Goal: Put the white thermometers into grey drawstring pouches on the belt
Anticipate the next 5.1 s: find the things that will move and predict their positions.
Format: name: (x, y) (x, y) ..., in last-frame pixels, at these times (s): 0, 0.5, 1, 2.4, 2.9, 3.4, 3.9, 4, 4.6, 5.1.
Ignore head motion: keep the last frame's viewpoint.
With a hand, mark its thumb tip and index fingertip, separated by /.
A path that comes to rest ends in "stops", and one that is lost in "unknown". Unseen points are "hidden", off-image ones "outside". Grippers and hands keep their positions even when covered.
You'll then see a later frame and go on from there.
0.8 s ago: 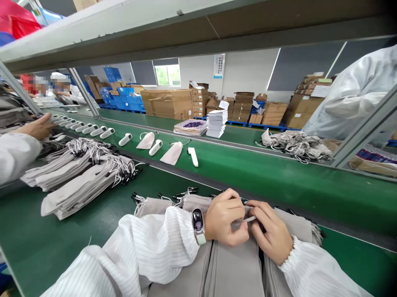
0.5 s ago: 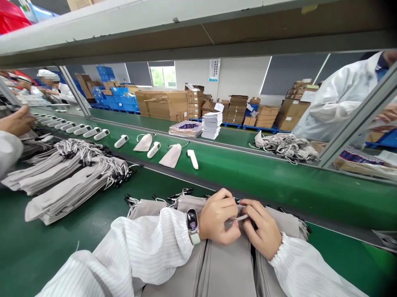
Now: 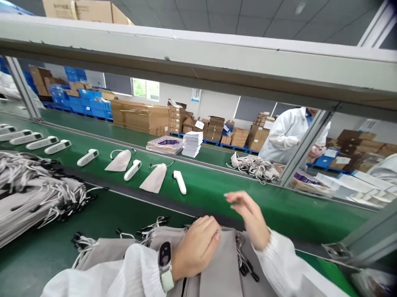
white thermometer: (180, 181) (183, 171) (249, 196) hidden hidden hidden hidden hidden hidden hidden
white thermometer: (133, 170) (133, 170) (133, 170) (133, 170) (164, 181) (195, 179) (295, 184) (285, 186) hidden hidden
grey drawstring pouch: (220, 268) (211, 243) (235, 273) (242, 203) (286, 212) stops
grey drawstring pouch: hidden hidden hidden (216, 260) (217, 254) (219, 248) (216, 251) (215, 249) (191, 249) (206, 255)
left hand: (216, 231)/(219, 238) (213, 223)/(218, 231) (221, 225)/(222, 235) unknown
right hand: (232, 203)/(226, 200) (188, 179)/(191, 164) (243, 181)/(248, 168) (243, 200)/(249, 193) (173, 183)/(178, 176) (211, 183)/(219, 162) (249, 180)/(264, 162) (245, 183)/(259, 164) (220, 192)/(211, 195) (204, 255)/(194, 226)

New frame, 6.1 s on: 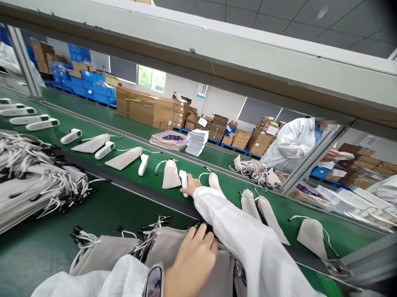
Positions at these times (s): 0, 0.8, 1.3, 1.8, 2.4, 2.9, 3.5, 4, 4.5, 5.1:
white thermometer: (184, 181) (331, 237) hidden hidden hidden hidden hidden hidden hidden hidden
white thermometer: (143, 164) (143, 164) (143, 164) (143, 164) (143, 164) (143, 164) (202, 183) (324, 211) hidden hidden
grey drawstring pouch: (220, 276) outside (223, 288) (232, 251) (259, 201) (252, 209) hidden hidden hidden hidden
grey drawstring pouch: hidden hidden hidden hidden outside outside (223, 283) (250, 282) (230, 273) (267, 271)
left hand: (209, 249)/(211, 252) (258, 234)/(251, 240) (243, 220)/(239, 221) (233, 220)/(220, 223) (253, 238)/(252, 237) (219, 253)/(226, 255) (219, 260)/(220, 264) (247, 231)/(237, 238) (241, 214)/(236, 217) (250, 218)/(242, 238)
right hand: (182, 191)/(187, 177) (265, 201)/(267, 178) (239, 206)/(239, 227) unknown

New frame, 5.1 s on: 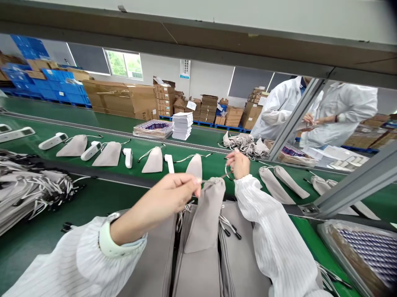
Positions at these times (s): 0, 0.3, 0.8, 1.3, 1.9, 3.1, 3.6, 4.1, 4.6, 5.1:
white thermometer: (169, 163) (169, 163) (169, 163) (169, 165) (178, 179) hidden hidden hidden hidden hidden
white thermometer: (128, 157) (128, 157) (128, 157) (128, 157) (128, 157) (128, 157) (128, 157) (128, 157) (167, 168) (195, 183)
grey drawstring pouch: (205, 214) (202, 193) (230, 179) (233, 178) (233, 178) (233, 178) hidden hidden hidden hidden
grey drawstring pouch: (198, 274) (198, 274) (198, 274) (175, 251) (189, 256) (188, 223) (210, 182) (235, 172) stops
left hand: (201, 178)/(196, 196) (202, 175)/(204, 181) (190, 217)/(201, 212) (196, 223)/(194, 222) (207, 222)/(201, 227) (202, 182)/(198, 187) (205, 189)/(208, 192) (187, 216)/(197, 213) (204, 235)/(203, 234) (205, 213)/(201, 217)
right hand: (231, 152)/(223, 159) (205, 175)/(204, 162) (229, 172)/(234, 165) (189, 171)/(193, 157) (204, 177)/(210, 169) (225, 164)/(211, 162) (217, 175)/(218, 165) (224, 172)/(228, 165) (199, 161)/(204, 147) (214, 185)/(212, 176)

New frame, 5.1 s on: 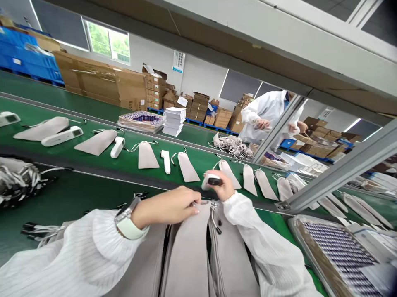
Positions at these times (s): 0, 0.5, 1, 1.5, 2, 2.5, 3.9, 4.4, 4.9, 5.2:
white thermometer: (212, 181) (230, 172) hidden hidden hidden hidden hidden hidden hidden hidden
white thermometer: (166, 161) (166, 161) (166, 161) (166, 161) (166, 161) (210, 163) hidden hidden hidden hidden
white thermometer: (117, 147) (117, 147) (117, 147) (117, 147) (117, 147) (117, 147) (117, 147) (117, 147) (117, 147) (207, 166)
grey drawstring pouch: (188, 252) (192, 243) (207, 218) (240, 166) (218, 173) hidden hidden hidden hidden hidden
grey drawstring pouch: hidden hidden (181, 262) (181, 262) (181, 262) (178, 268) (216, 209) (228, 166) (224, 171) hidden
left hand: (200, 210)/(196, 214) (206, 190)/(201, 197) (206, 185)/(195, 201) (202, 212)/(206, 204) (179, 212)/(190, 209) (184, 216)/(187, 220) (195, 179)/(184, 189) (203, 193)/(200, 196) (186, 206)/(193, 206) (188, 206)/(190, 209)
right hand: (207, 183)/(206, 175) (233, 165)/(236, 156) (234, 162)/(226, 167) (236, 162)/(247, 157) (210, 164)/(212, 160) (213, 159)/(222, 149) (231, 154)/(223, 161) (226, 158)/(235, 148) (215, 170)/(217, 164) (206, 173)/(207, 161)

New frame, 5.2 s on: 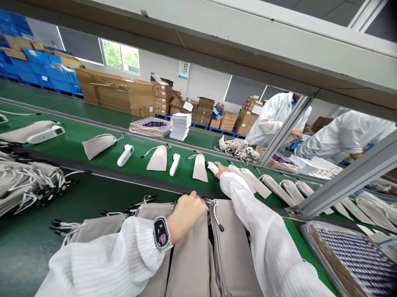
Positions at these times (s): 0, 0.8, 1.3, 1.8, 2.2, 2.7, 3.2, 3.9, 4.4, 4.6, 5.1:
white thermometer: (213, 168) (247, 174) hidden hidden hidden hidden hidden hidden hidden hidden hidden
white thermometer: (174, 164) (174, 164) (174, 164) (174, 164) (174, 164) (174, 164) (220, 171) (198, 182) hidden hidden hidden
grey drawstring pouch: (191, 252) (200, 232) (183, 230) (223, 213) (244, 168) (239, 173) hidden hidden hidden hidden hidden
grey drawstring pouch: hidden hidden (191, 268) (191, 268) (191, 268) (191, 268) (189, 268) (194, 244) (209, 222) (204, 231) (249, 178)
left hand: (195, 207)/(197, 211) (212, 186)/(205, 191) (205, 174)/(204, 179) (210, 180)/(205, 196) (220, 213)/(225, 205) (199, 211)/(203, 211) (192, 213)/(193, 215) (209, 193)/(203, 190) (210, 196)/(199, 213) (212, 195)/(205, 203) (191, 211)/(191, 210)
right hand: (212, 175)/(214, 164) (216, 166)/(214, 159) (210, 173)/(200, 189) (236, 162)/(228, 163) (250, 156)/(257, 153) (224, 176)/(226, 168) (225, 169)/(226, 162) (215, 164)/(202, 174) (229, 161)/(224, 167) (209, 206)/(195, 191) (251, 169)/(263, 166)

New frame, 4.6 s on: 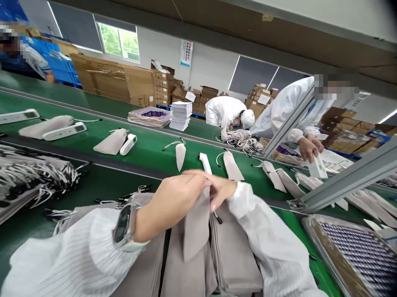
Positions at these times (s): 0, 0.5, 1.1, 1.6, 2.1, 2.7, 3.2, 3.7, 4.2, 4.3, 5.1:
white thermometer: (205, 163) (205, 163) (205, 163) (230, 151) (247, 151) hidden hidden hidden hidden hidden hidden
white thermometer: (128, 144) (128, 144) (128, 144) (128, 144) (128, 144) (128, 144) (128, 144) (128, 144) (183, 164) (188, 166) (198, 174)
grey drawstring pouch: (197, 221) (250, 169) (244, 165) hidden hidden hidden hidden hidden hidden hidden hidden
grey drawstring pouch: (185, 272) (185, 272) (164, 267) (189, 239) (219, 235) (233, 207) (259, 161) (222, 170) (228, 166) stops
grey drawstring pouch: hidden hidden hidden hidden hidden (187, 250) (187, 250) (187, 250) (186, 241) stops
left hand: (206, 184)/(199, 193) (187, 200)/(188, 200) (189, 203)/(192, 205) (208, 191)/(201, 193) (210, 183)/(206, 189) (206, 183)/(189, 193) (195, 204)/(195, 204) (180, 205)/(187, 206) (195, 205)/(191, 204) (195, 207)/(192, 205) (198, 196)/(195, 200)
right hand: (204, 196)/(191, 181) (252, 160)/(265, 156) (241, 166)/(249, 158) (232, 152)/(240, 140) (233, 148)/(244, 132) (230, 149)/(226, 159) (260, 150)/(272, 147) (226, 172)/(227, 171) (198, 163)/(203, 154) (202, 164)/(207, 155) (210, 169)/(214, 164)

